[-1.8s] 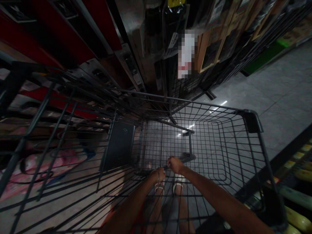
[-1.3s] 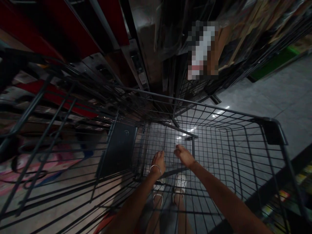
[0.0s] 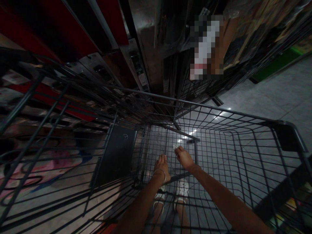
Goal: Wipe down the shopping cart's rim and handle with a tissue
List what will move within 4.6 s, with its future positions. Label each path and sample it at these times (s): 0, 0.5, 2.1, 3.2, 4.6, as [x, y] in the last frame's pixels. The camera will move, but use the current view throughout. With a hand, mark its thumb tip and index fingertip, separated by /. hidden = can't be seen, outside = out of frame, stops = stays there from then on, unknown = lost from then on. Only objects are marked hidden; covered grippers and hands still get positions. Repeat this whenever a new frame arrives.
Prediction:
crumpled white tissue: [176, 151] [183, 146] [191, 137] [192, 167] [199, 192]
left hand: [171, 171]/[168, 161] [171, 171]/[168, 161] [172, 172]/[170, 161] [188, 172]/[187, 161] [184, 173]/[183, 164]
right hand: [174, 156]/[175, 153] [181, 150]/[181, 147] [190, 141]/[191, 137] [193, 173]/[192, 169] [203, 197]/[202, 194]

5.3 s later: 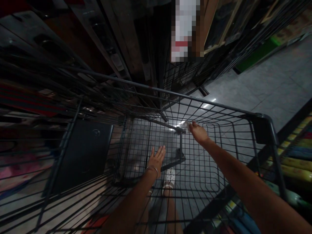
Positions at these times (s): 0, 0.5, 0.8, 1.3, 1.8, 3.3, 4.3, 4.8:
crumpled white tissue: [189, 126] [184, 156] [175, 145] [157, 151] [161, 135] [168, 142] [171, 167] [177, 143]
left hand: [165, 169]/[167, 156] [166, 168]/[168, 155] [159, 159]/[159, 147] [153, 157]/[152, 147] [153, 156]/[152, 147] [154, 156]/[152, 147] [163, 163]/[164, 153] [166, 163]/[165, 154]
right hand: [189, 133]/[189, 127] [186, 164]/[186, 159] [177, 150]/[177, 146] [158, 161]/[158, 156] [161, 142]/[162, 138] [168, 145]/[169, 141] [169, 175]/[169, 169] [174, 151]/[176, 146]

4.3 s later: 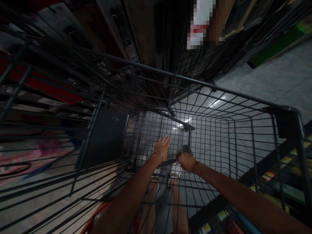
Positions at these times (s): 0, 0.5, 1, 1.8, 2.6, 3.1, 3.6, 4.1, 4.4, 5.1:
crumpled white tissue: [178, 157] [185, 134] [184, 150] hidden hidden [254, 133] [248, 112] [183, 103] [194, 113] [100, 77]
left hand: [171, 153]/[172, 143] [174, 153]/[173, 144] [174, 156]/[173, 149] [173, 158]/[172, 150] [161, 101]/[169, 73] [160, 100]/[171, 78] [163, 111]/[177, 87] [154, 116]/[165, 94] [116, 96]/[116, 80] [112, 100]/[113, 83]
right hand: [176, 164]/[177, 159] [182, 142]/[184, 138] [182, 159]/[182, 154] [199, 138]/[201, 134] [185, 160]/[186, 158] [247, 133]/[246, 130] [248, 116]/[234, 113] [188, 114]/[176, 110] [195, 122]/[185, 124] [102, 87]/[98, 88]

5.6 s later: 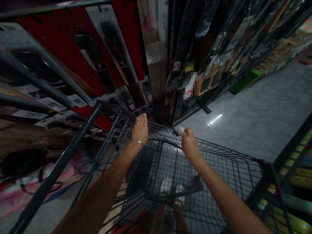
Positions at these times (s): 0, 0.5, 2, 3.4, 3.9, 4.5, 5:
crumpled white tissue: [182, 131] [222, 144] [199, 137] [234, 139] [212, 145] [225, 142] [215, 145]
left hand: [144, 129]/[145, 114] [166, 133]/[170, 124] [186, 133]/[185, 128] [185, 132]/[185, 126] [189, 131]/[190, 126] [211, 141]/[216, 132] [211, 138]/[214, 132]
right hand: [185, 135]/[179, 136] [222, 146]/[215, 144] [196, 133]/[194, 135] [226, 136]/[230, 137] [215, 140]/[212, 140] [222, 139]/[224, 140] [218, 141]/[215, 141]

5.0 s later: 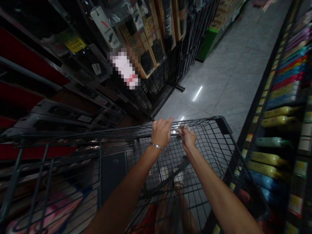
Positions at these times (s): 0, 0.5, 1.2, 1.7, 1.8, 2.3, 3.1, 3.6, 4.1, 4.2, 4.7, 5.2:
crumpled white tissue: [182, 129] [187, 128] [187, 128] [185, 129] [185, 129] [189, 127] [191, 127] [193, 128] stops
left hand: [170, 126]/[173, 117] [169, 129]/[173, 117] [168, 129]/[173, 117] [169, 130]/[173, 117] [169, 130]/[173, 117] [172, 129]/[177, 117] [176, 131]/[183, 117] [176, 131]/[182, 117] [176, 131]/[182, 116] [176, 130]/[181, 116] [176, 129]/[181, 115] [177, 128]/[182, 115]

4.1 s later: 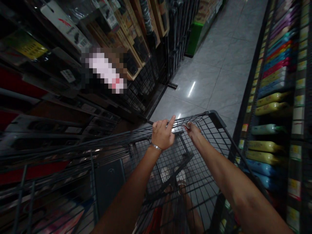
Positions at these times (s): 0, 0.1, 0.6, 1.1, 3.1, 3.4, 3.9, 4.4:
crumpled white tissue: [189, 125] [190, 124] [187, 125] [189, 126] hidden [180, 126] [179, 128] [172, 129]
left hand: [170, 132]/[174, 117] [170, 132]/[173, 116] [169, 130]/[173, 115] [171, 129]/[174, 115] [170, 128]/[171, 115] [169, 127]/[171, 115] [170, 126]/[171, 115] [165, 129]/[169, 114]

